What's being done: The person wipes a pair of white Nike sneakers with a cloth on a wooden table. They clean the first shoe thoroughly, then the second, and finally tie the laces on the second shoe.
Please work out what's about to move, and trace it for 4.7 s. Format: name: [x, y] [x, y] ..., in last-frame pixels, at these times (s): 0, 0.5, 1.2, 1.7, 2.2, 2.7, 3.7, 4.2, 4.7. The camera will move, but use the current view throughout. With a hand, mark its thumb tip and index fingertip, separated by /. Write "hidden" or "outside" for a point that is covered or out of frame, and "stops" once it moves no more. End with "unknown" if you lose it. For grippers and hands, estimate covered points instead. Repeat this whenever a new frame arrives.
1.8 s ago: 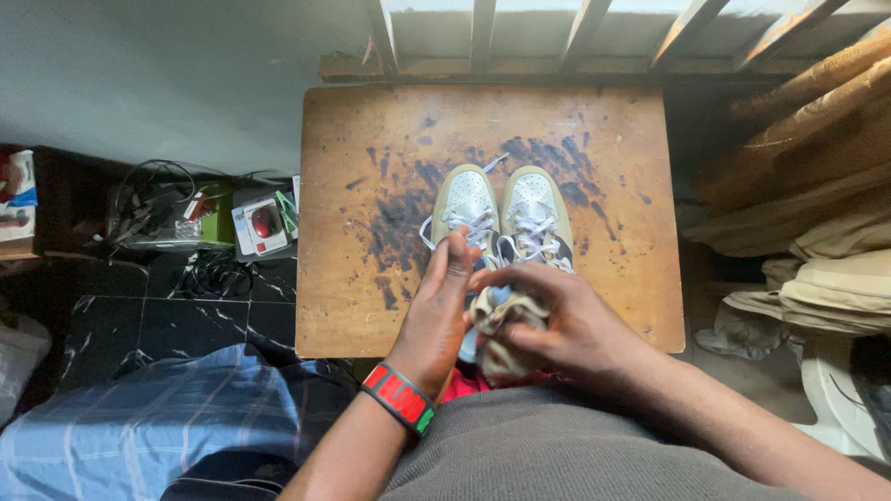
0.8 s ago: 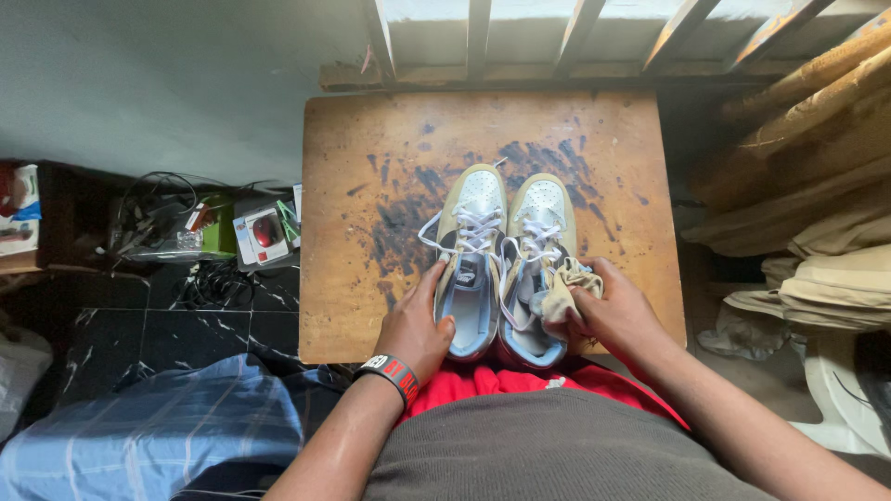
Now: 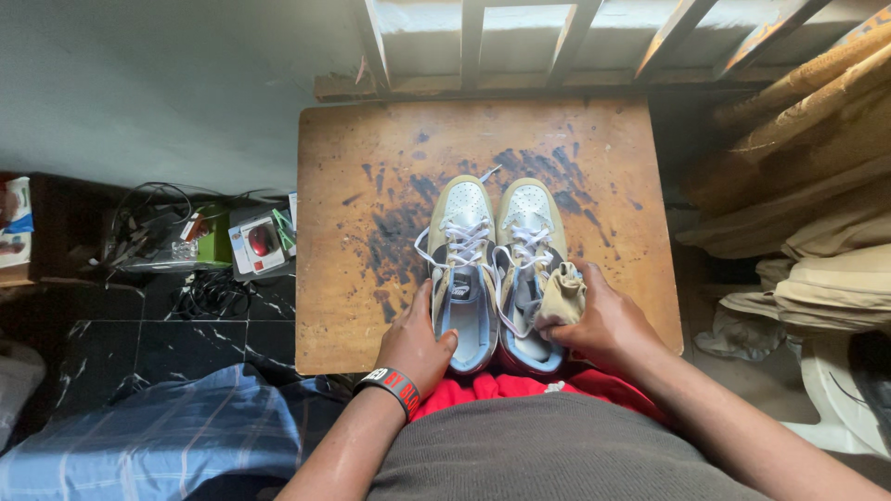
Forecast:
white and beige Nike sneaker: [464, 271] [464, 271] [464, 271] [464, 271] [460, 262] [455, 255] [440, 269] [443, 302] [445, 302]
white and beige Nike sneaker: [532, 274] [568, 255] [597, 241] [588, 246] stops
crumpled beige cloth: [560, 298] [610, 274] [636, 262] [685, 242] [581, 292] [572, 311] [580, 264] [481, 271] [505, 263]
left hand: [453, 333]/[425, 280] [452, 333]/[423, 281] [452, 335]/[424, 283] [457, 274]/[456, 282] [439, 271]/[461, 300] [429, 240]/[448, 260] [491, 315]/[474, 311] [514, 375]/[509, 346] [528, 380]/[509, 363]
right hand: [550, 333]/[577, 260] [600, 304]/[627, 263] [627, 292]/[655, 251] [652, 257]/[683, 225] [573, 324]/[584, 263] [572, 340]/[577, 282] [576, 303]/[587, 235] [474, 300]/[462, 255] [493, 277]/[487, 240]

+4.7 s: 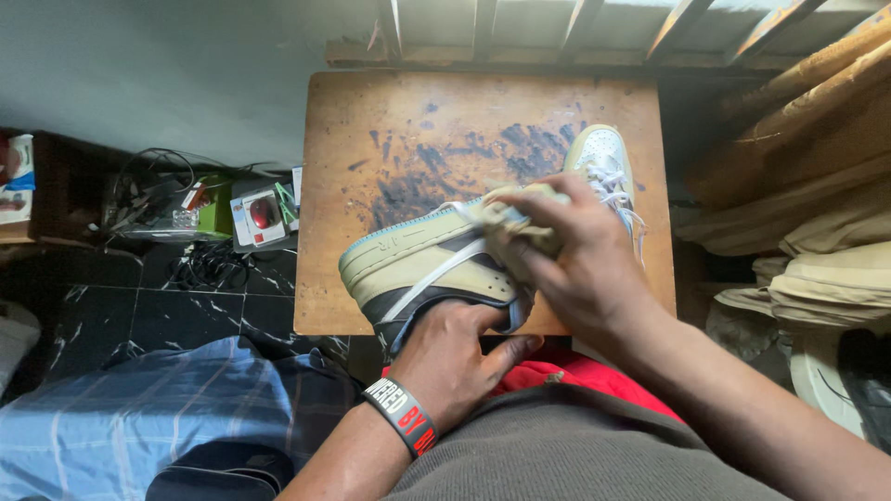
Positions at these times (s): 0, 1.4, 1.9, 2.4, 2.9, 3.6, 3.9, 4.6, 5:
white and beige Nike sneaker: [452, 264] [441, 270] [442, 277] [444, 272] [460, 277] [458, 280] [470, 259] [464, 268] [456, 267]
crumpled beige cloth: [515, 225] [566, 188] [553, 198] [523, 220] [513, 223] [480, 225] [451, 251] [484, 218] [490, 217]
left hand: [531, 343]/[512, 329] [500, 334]/[489, 350] [495, 330]/[498, 339] [488, 325]/[499, 330] [445, 308]/[483, 316] [406, 270]/[453, 264] [418, 266]/[461, 260] [387, 258]/[430, 246] [452, 309]/[433, 249]
right hand: [503, 239]/[498, 202] [565, 195]/[578, 174] [559, 203]/[560, 193] [528, 230]/[533, 207] [515, 230]/[522, 211] [486, 243]/[483, 216] [456, 302]/[443, 280] [500, 208]/[511, 193] [508, 199]/[515, 188]

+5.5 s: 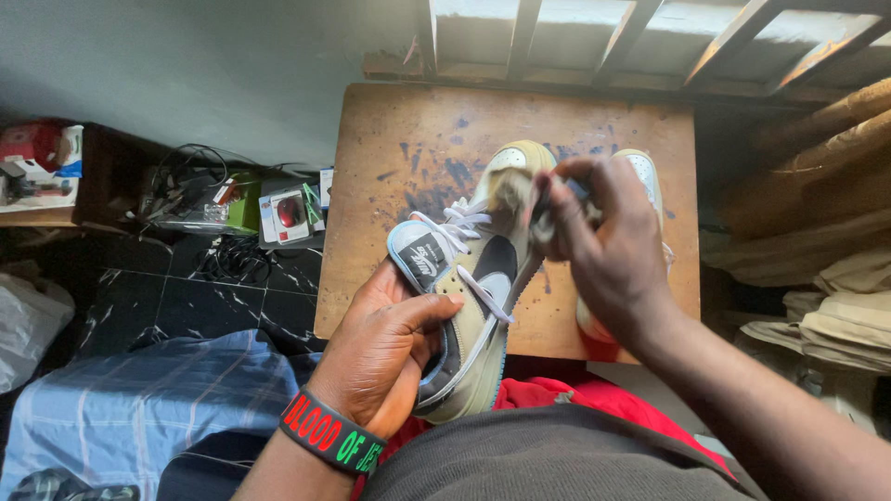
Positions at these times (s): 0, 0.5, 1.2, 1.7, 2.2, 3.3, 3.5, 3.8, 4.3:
white and beige Nike sneaker: [480, 271] [476, 268] [468, 268] [473, 277] [468, 277] [461, 272] [467, 267] [473, 278] [455, 280]
crumpled beige cloth: [536, 209] [479, 256] [478, 271] [505, 239] [535, 211] [483, 287] [472, 337] [498, 269] [489, 305]
left hand: [455, 302]/[454, 247] [453, 294]/[458, 255] [428, 263]/[444, 242] [453, 285]/[461, 253] [438, 287]/[447, 257] [437, 252]/[459, 254] [432, 237]/[472, 252] [436, 228]/[476, 261] [414, 242]/[443, 259]
right hand: [554, 183]/[557, 180] [479, 287]/[483, 265] [487, 273]/[502, 249] [517, 227]/[522, 218] [542, 221]/[552, 204] [485, 282]/[498, 255] [469, 335]/[459, 309] [494, 252]/[504, 233] [488, 301]/[488, 274]

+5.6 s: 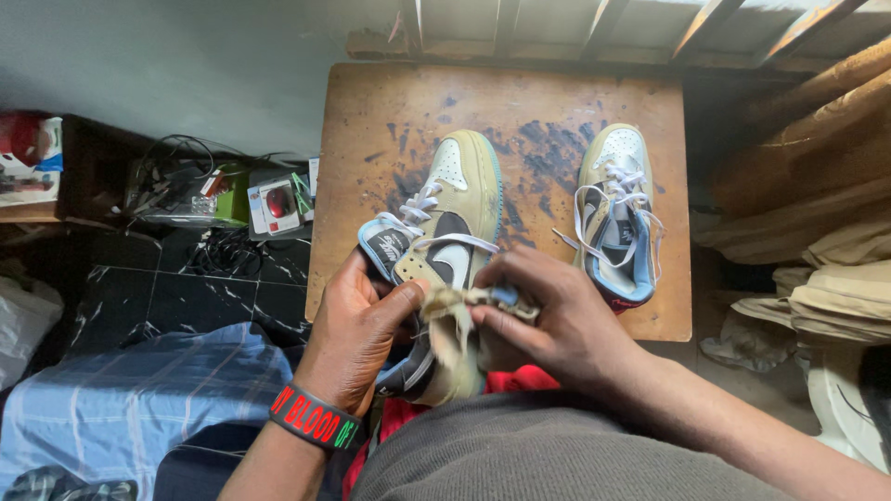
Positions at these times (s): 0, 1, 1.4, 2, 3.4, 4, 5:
white and beige Nike sneaker: [440, 262] [433, 267] [425, 258] [459, 264] [469, 271] [450, 260] [490, 280]
crumpled beige cloth: [471, 323] [491, 305] [478, 297] [481, 251] [477, 255] [455, 274] [508, 256]
left hand: [425, 284]/[420, 244] [427, 293]/[416, 254] [413, 268]/[403, 233] [431, 264]/[436, 227] [434, 262]/[445, 241] [407, 239]/[420, 216] [458, 256]/[483, 257]
right hand: [476, 318]/[483, 293] [484, 308]/[485, 283] [478, 302]/[482, 283] [485, 250]/[490, 231] [479, 249]/[486, 233] [480, 283]/[480, 264] [513, 250]/[518, 243]

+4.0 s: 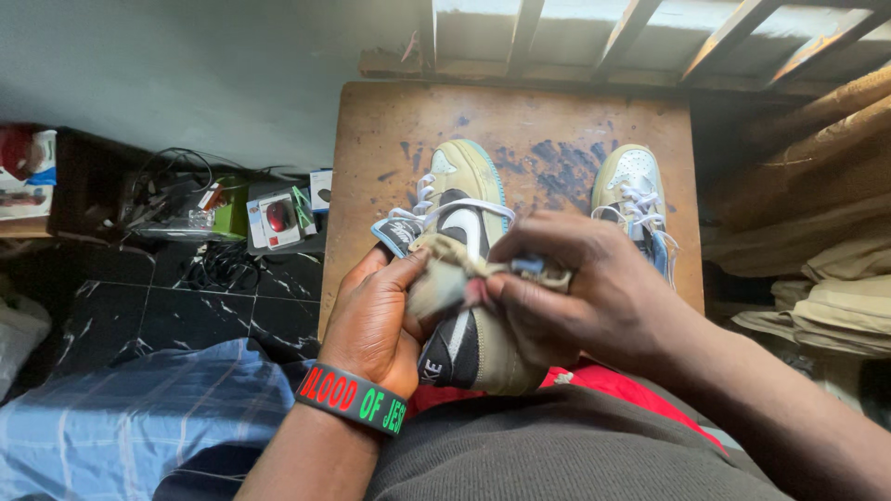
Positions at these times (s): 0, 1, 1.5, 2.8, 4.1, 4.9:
white and beige Nike sneaker: [464, 269] [505, 287] [496, 291] [467, 246] [478, 232] [484, 245]
crumpled beige cloth: [473, 281] [524, 264] [533, 264] [559, 231] [541, 201] [566, 209]
left hand: [423, 248]/[434, 225] [474, 264]/[498, 266] [493, 252]/[524, 272] [502, 249]/[490, 233] [468, 234]/[468, 210] [435, 271]/[465, 242]
right hand: [499, 290]/[497, 272] [530, 258]/[532, 252] [529, 274]/[532, 266] [558, 227]/[577, 205] [554, 213]/[576, 185] [562, 227]/[576, 199]

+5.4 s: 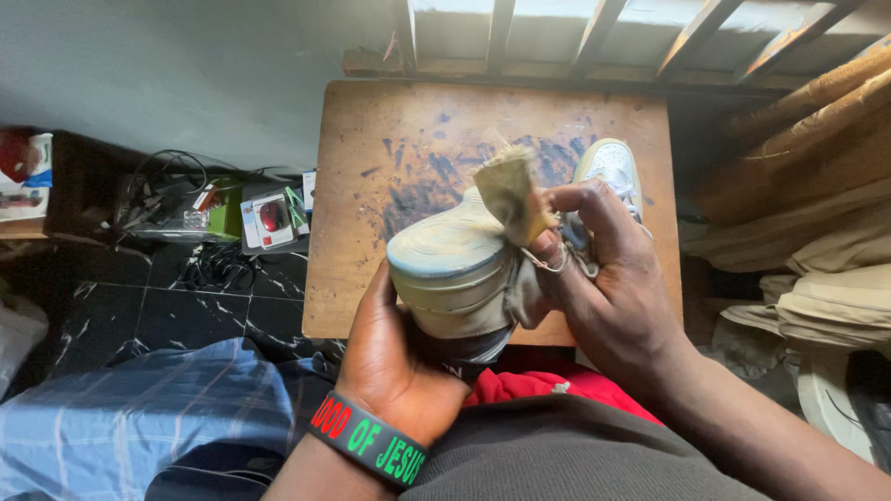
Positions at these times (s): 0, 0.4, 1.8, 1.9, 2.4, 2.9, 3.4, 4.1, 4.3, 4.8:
white and beige Nike sneaker: [459, 271] [453, 276] [431, 269] [435, 267] [435, 274] [438, 277] [463, 269] [483, 266] [494, 269] [454, 262]
crumpled beige cloth: [529, 223] [535, 202] [484, 260] [522, 223] [539, 203] [567, 172] [606, 173] [604, 257] [619, 252] [586, 266]
left hand: [400, 245]/[459, 237] [399, 262]/[453, 242] [361, 293]/[423, 267] [361, 293]/[423, 269] [363, 302]/[427, 280] [376, 292]/[445, 275] [380, 288]/[451, 274] [397, 275]/[469, 265] [395, 283]/[479, 278] [490, 310]/[462, 261]
right hand: [535, 237]/[537, 221] [554, 212]/[561, 197] [510, 246]/[519, 224] [539, 218]/[545, 203] [561, 201]/[568, 188] [579, 184]/[587, 170] [621, 160]/[594, 163] [588, 210]/[539, 208] [600, 206]/[549, 205] [604, 239]/[583, 241]

